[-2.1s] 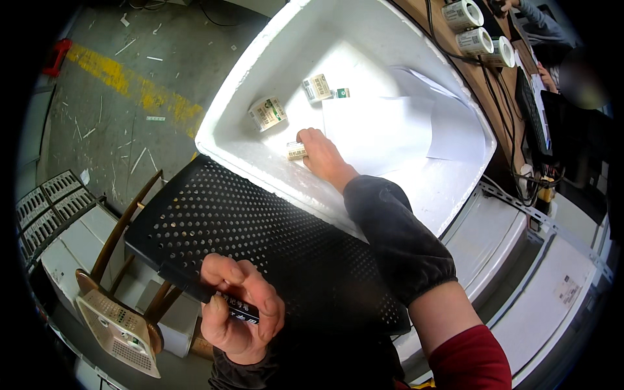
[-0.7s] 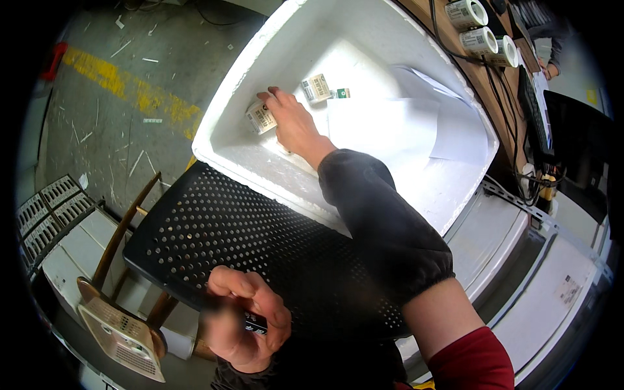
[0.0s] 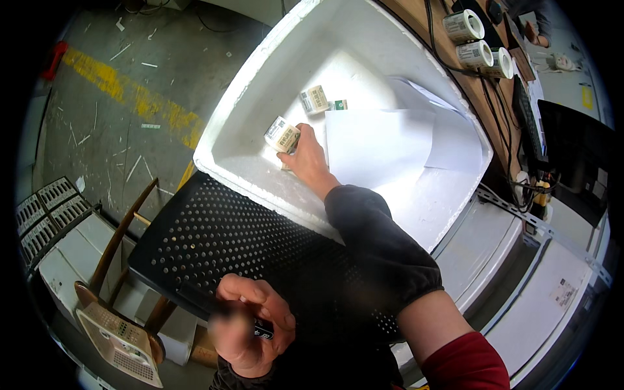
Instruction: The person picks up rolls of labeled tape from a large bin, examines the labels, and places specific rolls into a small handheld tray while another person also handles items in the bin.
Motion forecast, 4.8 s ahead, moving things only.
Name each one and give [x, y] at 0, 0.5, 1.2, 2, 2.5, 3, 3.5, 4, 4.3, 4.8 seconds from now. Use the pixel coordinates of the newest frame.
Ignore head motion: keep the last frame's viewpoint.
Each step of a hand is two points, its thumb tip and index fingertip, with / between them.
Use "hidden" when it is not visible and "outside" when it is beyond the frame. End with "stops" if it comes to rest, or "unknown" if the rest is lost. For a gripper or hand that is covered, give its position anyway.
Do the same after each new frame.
black marker pen: [226, 313] [227, 311] [240, 310] [254, 365] [262, 374] [245, 371] [246, 368] [248, 365] [250, 352] [248, 342]
white and green label roll: [475, 55] [475, 55] [475, 55] [475, 55] [475, 55] [468, 52] [466, 68] [457, 62] stops
left hand: [229, 312]/[255, 292] [227, 311]/[256, 291] [199, 278]/[241, 271] [213, 349]/[244, 346] [236, 355]/[260, 353] [227, 354]/[248, 351] [229, 350]/[250, 347] [232, 345]/[253, 341] [233, 332]/[253, 330] [236, 321]/[254, 317]
right hand: [283, 154]/[300, 131] [283, 156]/[301, 132] [292, 187]/[292, 167] [306, 379]/[305, 363] [346, 293]/[340, 280] [465, 58]/[474, 48] [463, 85]/[468, 79] [453, 80]/[455, 73] stops

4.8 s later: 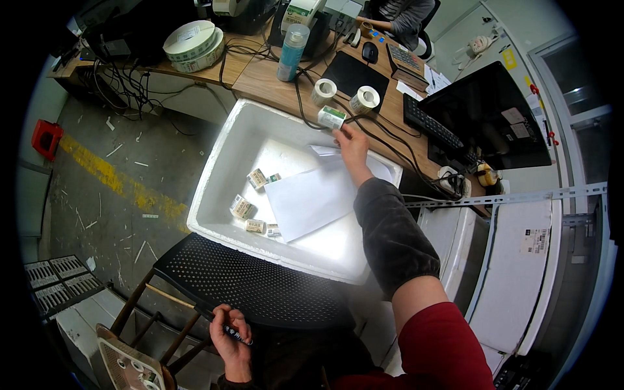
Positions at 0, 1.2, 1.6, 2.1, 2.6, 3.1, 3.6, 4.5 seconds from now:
white and green label roll: [331, 118] [335, 113] [343, 106] stops
white and green label roll: [324, 92] [324, 92] [324, 92] [324, 90] [308, 99] [302, 104] [302, 103] [311, 91]
right hand: [335, 132]/[338, 126] [340, 119]/[342, 118] [347, 112]/[351, 108] [325, 100]/[327, 93] [314, 110]/[315, 106] [308, 112]/[305, 115] [308, 110]/[305, 112] [317, 105]/[318, 89]

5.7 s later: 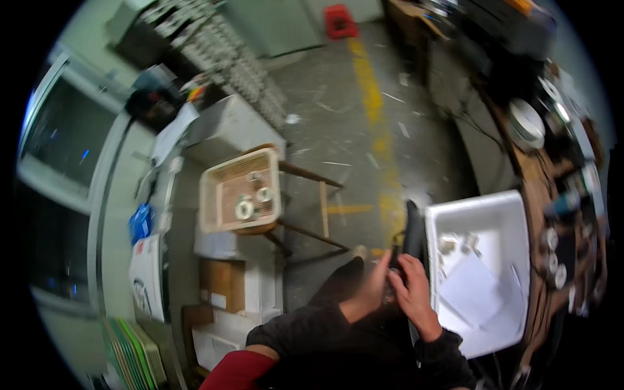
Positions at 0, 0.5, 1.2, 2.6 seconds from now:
black marker pen: [394, 263] [378, 233] [298, 182] [302, 95]
beige plastic basket tray: [241, 190] [241, 190] [244, 208] [159, 157]
left hand: [386, 254]/[401, 270] [367, 245]/[373, 245] [259, 238]/[264, 237] [168, 173]/[174, 183]
right hand: [393, 275]/[401, 260] [387, 221]/[382, 222] [293, 190]/[297, 192] [302, 99]/[304, 100]

